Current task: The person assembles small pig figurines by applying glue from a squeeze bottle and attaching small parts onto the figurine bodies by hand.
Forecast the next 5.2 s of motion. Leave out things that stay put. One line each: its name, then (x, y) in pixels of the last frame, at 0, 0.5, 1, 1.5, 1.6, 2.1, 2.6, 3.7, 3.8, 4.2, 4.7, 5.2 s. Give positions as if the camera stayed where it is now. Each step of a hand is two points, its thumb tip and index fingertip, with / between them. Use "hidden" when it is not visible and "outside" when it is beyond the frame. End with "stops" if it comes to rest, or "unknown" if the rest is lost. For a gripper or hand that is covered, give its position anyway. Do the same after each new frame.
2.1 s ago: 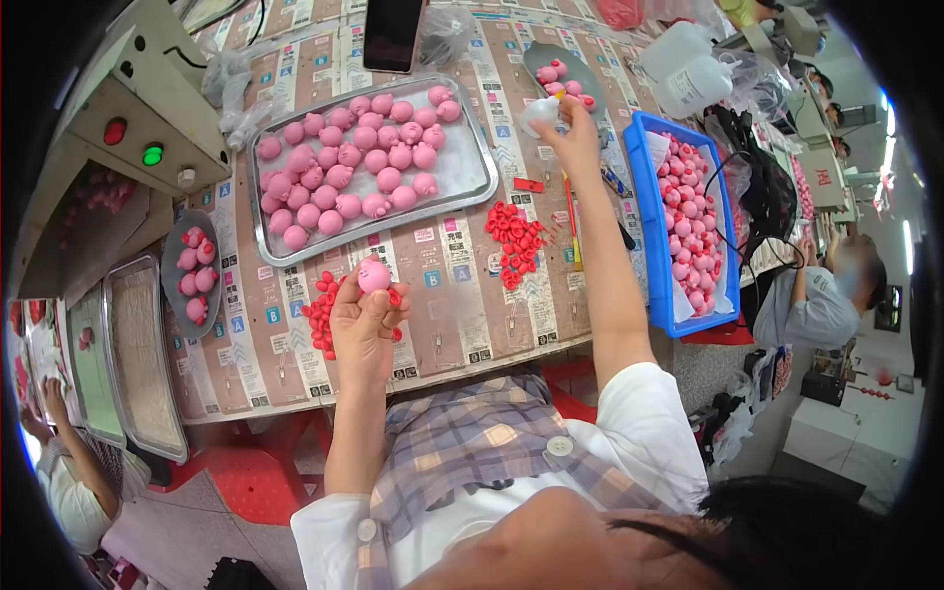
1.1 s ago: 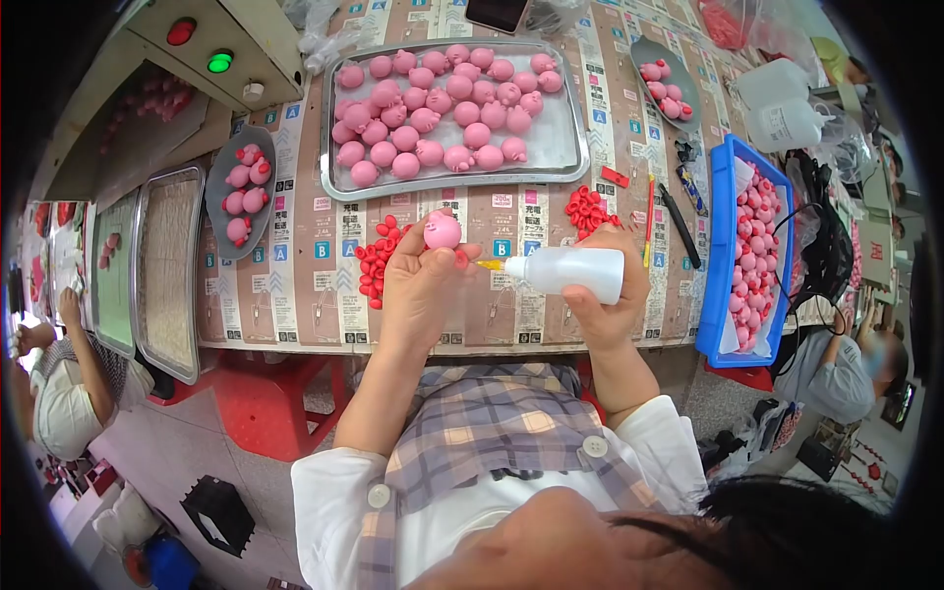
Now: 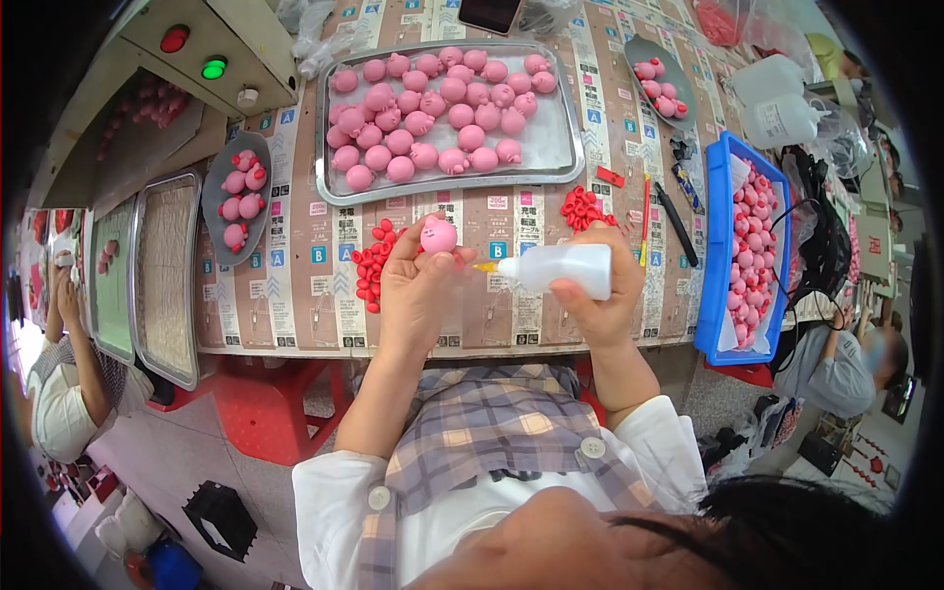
white squeeze glue bottle with yellow nozzle: (561, 270) (650, 131) (619, 211) (573, 269) (567, 269) (563, 270) (565, 273) (637, 117) stops
pink pig figurine: (438, 236) (450, 241) (444, 235) (440, 241) (439, 243) (441, 243) (442, 243) (452, 232) (460, 232) (457, 243) (469, 262) (468, 258)
small red plastic part: (459, 260) (457, 265) (465, 259) (465, 265) (464, 264) (466, 265) (466, 267) (474, 257) (477, 259) (478, 265) (480, 248) (473, 241)
left hand: (445, 249)/(438, 218) (432, 244)/(458, 222) (448, 248)/(439, 217) (448, 251)/(439, 219) (447, 251)/(438, 219) (448, 252)/(439, 220) (449, 253)/(439, 219) (460, 248)/(456, 219) (464, 251)/(464, 222) (468, 259)/(468, 228) (471, 274)/(455, 242) (471, 267)/(454, 242)
right hand: (546, 284)/(573, 250) (647, 133)/(648, 117) (625, 220)/(619, 190) (560, 283)/(584, 244) (554, 285)/(580, 245) (550, 284)/(572, 248) (554, 285)/(575, 249) (556, 226)/(565, 191) (502, 277)/(507, 242) (483, 282)/(488, 253) (508, 267)/(500, 246) (498, 255)/(491, 241)

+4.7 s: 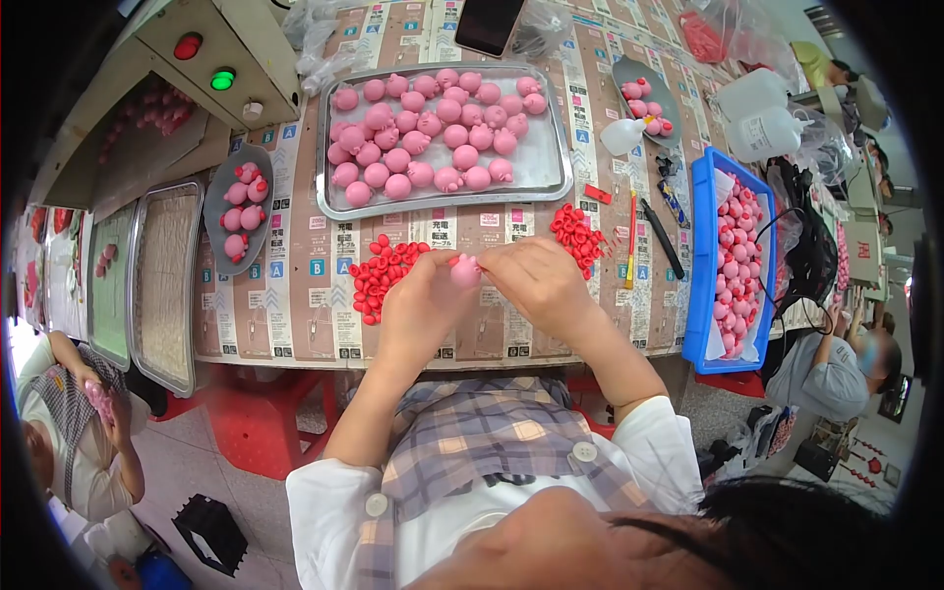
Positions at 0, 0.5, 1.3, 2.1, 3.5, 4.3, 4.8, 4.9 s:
white squeeze glue bottle with yellow nozzle: (621, 136) (621, 136) (621, 136) (621, 136) (621, 136) (522, 292) (513, 284) (514, 285)
pink pig figurine: (465, 271) (466, 268) (482, 289) (509, 299) (656, 128) (665, 126) stops
left hand: (464, 287)/(450, 256) (465, 280)/(448, 256) (485, 299)/(482, 265) (510, 319)/(505, 273) (448, 287)/(442, 274) (468, 272)/(461, 270) (472, 285)/(484, 271) (471, 287)/(483, 272)
right hand: (500, 279)/(492, 259) (490, 269)/(484, 255) (506, 266)/(468, 269) (528, 299)/(487, 276) (654, 137)/(658, 126) (517, 312)/(513, 272) (510, 305)/(498, 267) (509, 306)/(499, 268)

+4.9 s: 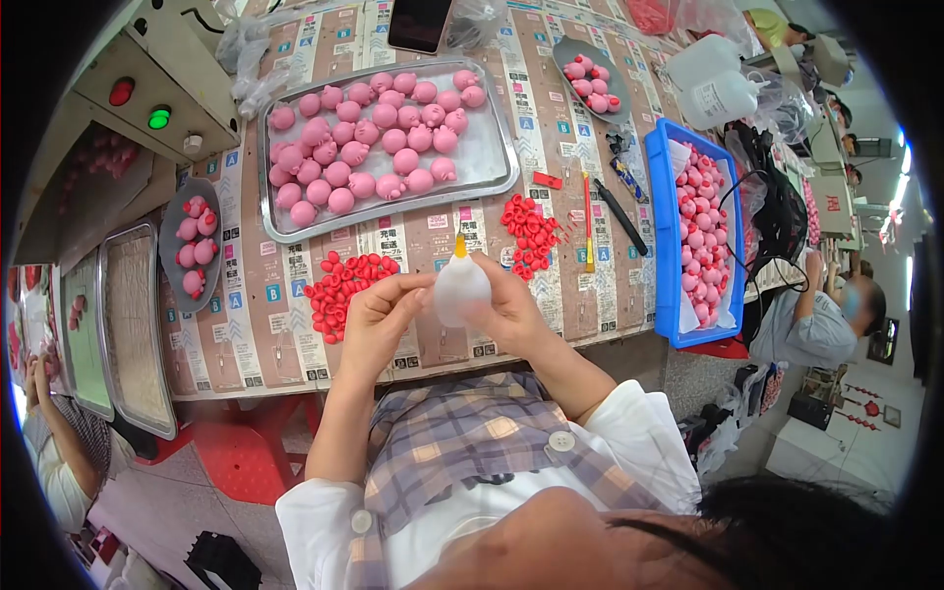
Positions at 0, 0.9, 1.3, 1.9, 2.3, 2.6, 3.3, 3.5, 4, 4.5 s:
white squeeze glue bottle with yellow nozzle: (462, 289) (500, 287) (492, 290) (500, 283) (502, 281) (512, 278) (564, 220) (593, 134) (552, 116) (552, 116)
pink pig figurine: (454, 121) (454, 121) (454, 121) (454, 121) (454, 121) (454, 121) (454, 121) (454, 121) (454, 121) (477, 131)
small red plastic part: (411, 278) (402, 285) (404, 285) (404, 287) (404, 285) (404, 283) (404, 284) (402, 283) (396, 280) (385, 282)
left hand: (421, 295)/(432, 278) (386, 285)/(397, 269) (386, 286)/(398, 274) (388, 286)/(400, 277) (388, 286)/(399, 275) (389, 286)/(399, 273) (385, 284)/(394, 271) (388, 285)/(393, 269) (386, 290)/(389, 268) (375, 295)/(379, 271)
right hand: (458, 311)/(446, 273) (484, 311)/(511, 262) (474, 312)/(501, 266) (480, 303)/(506, 261) (485, 298)/(507, 260) (497, 294)/(518, 257) (565, 230)/(575, 203) (585, 141)/(590, 125) (559, 110)/(580, 88) (478, 151)/(477, 116)

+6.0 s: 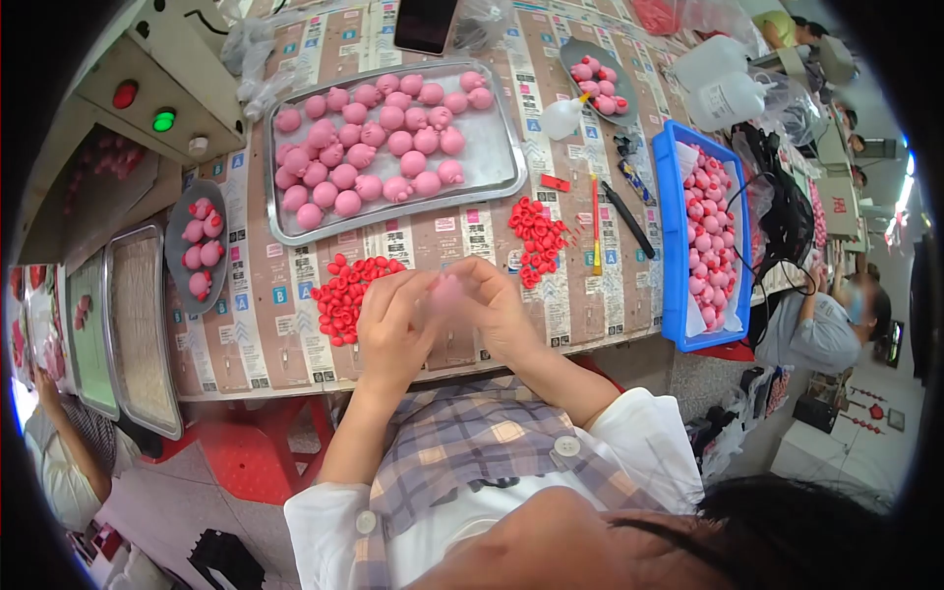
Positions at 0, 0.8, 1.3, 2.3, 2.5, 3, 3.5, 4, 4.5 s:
white squeeze glue bottle with yellow nozzle: (561, 118) (561, 118) (561, 118) (561, 118) (561, 118) (561, 118) (565, 114) (549, 258) (507, 286)
pink pig figurine: (447, 291) (417, 285) (402, 290) (356, 266) (405, 272) (419, 273) (392, 275) stops
small red plastic part: hidden (476, 277) hidden hidden (447, 287) (430, 287) (414, 287) stops
left hand: (444, 308)/(429, 276) (434, 301)/(403, 264) (418, 301)/(380, 272) (373, 275)/(349, 248) (420, 285)/(402, 254) (425, 285)/(415, 251) (395, 285)/(383, 255) (392, 275)/(380, 245) (395, 282)/(381, 248)
right hand: (448, 299)/(447, 270) (483, 273)/(481, 266) (429, 291)/(417, 293) (474, 281)/(474, 267) (458, 301)/(459, 284) (457, 299)/(460, 285) (550, 123)/(560, 107) (544, 285)/(560, 233) (486, 309)/(519, 259)

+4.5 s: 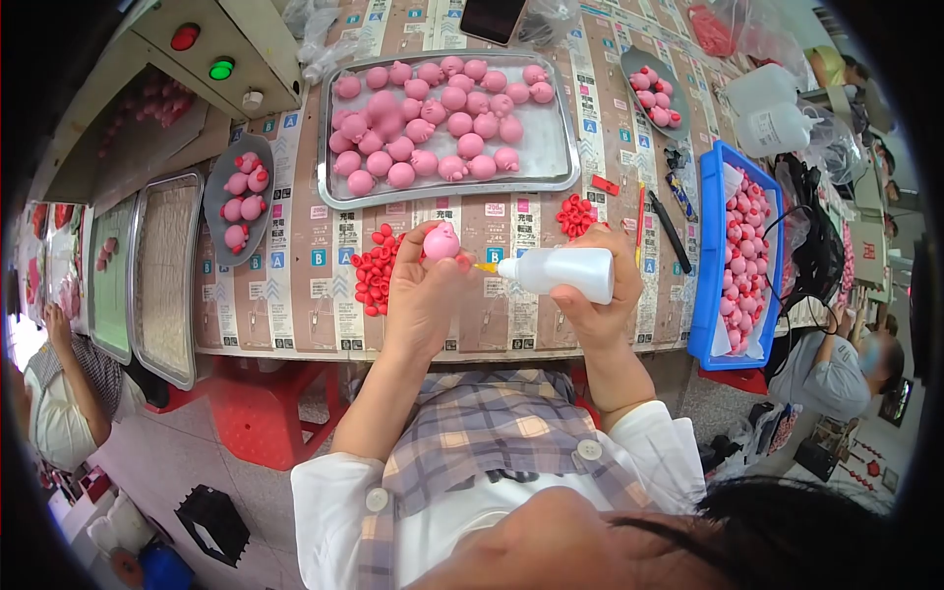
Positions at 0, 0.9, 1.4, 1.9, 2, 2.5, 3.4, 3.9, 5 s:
white squeeze glue bottle with yellow nozzle: (562, 273) (560, 274) (558, 277) (561, 276) (564, 271) (587, 264) (562, 262) (564, 262) (615, 125)
left hand: (446, 256)/(434, 222) (448, 255)/(435, 222) (450, 257)/(437, 223) (451, 255)/(439, 224) (450, 256)/(440, 224) (442, 252)/(452, 228) (443, 250)/(456, 232) (444, 250)/(452, 233) (452, 244)/(452, 222)
right hand: (539, 293)/(576, 249) (536, 291)/(569, 252) (533, 292)/(566, 254) (536, 293)/(569, 255) (536, 288)/(571, 251) (574, 279)/(601, 241) (545, 274)/(574, 240) (545, 274)/(574, 243) (607, 179)/(630, 153)

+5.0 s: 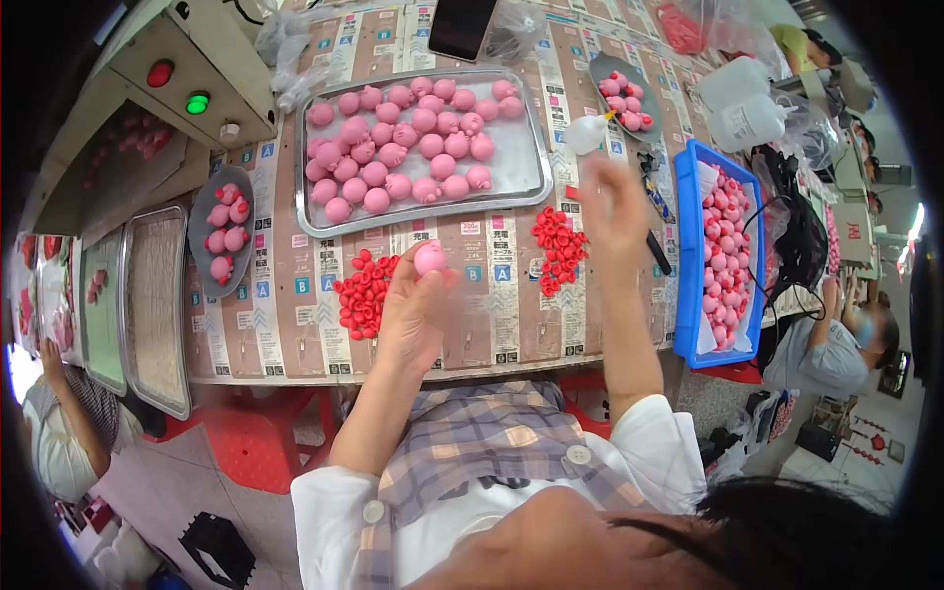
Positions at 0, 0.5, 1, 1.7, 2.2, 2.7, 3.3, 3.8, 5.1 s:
pink pig figurine: (431, 260) (450, 268) (461, 285) (489, 310) (479, 300) (480, 300) (541, 303) (556, 301) (655, 115)
small red plastic part: (448, 277) (479, 276) (489, 289) (502, 308) hidden hidden hidden hidden hidden
left hand: (427, 267)/(427, 245) (459, 281)/(446, 250) (470, 304)/(449, 269) (481, 323)/(483, 288) (477, 312)/(474, 277) (477, 314)/(481, 278) (526, 310)/(542, 280) (547, 310)/(559, 283) (422, 257)/(417, 224)
right hand: (578, 191)/(599, 163) (482, 287)/(483, 262) (491, 289)/(487, 275) (513, 297)/(461, 291) (490, 303)/(464, 278) (498, 303)/(466, 284) (564, 304)/(531, 286) (573, 297)/(543, 285) (641, 123)/(658, 108)

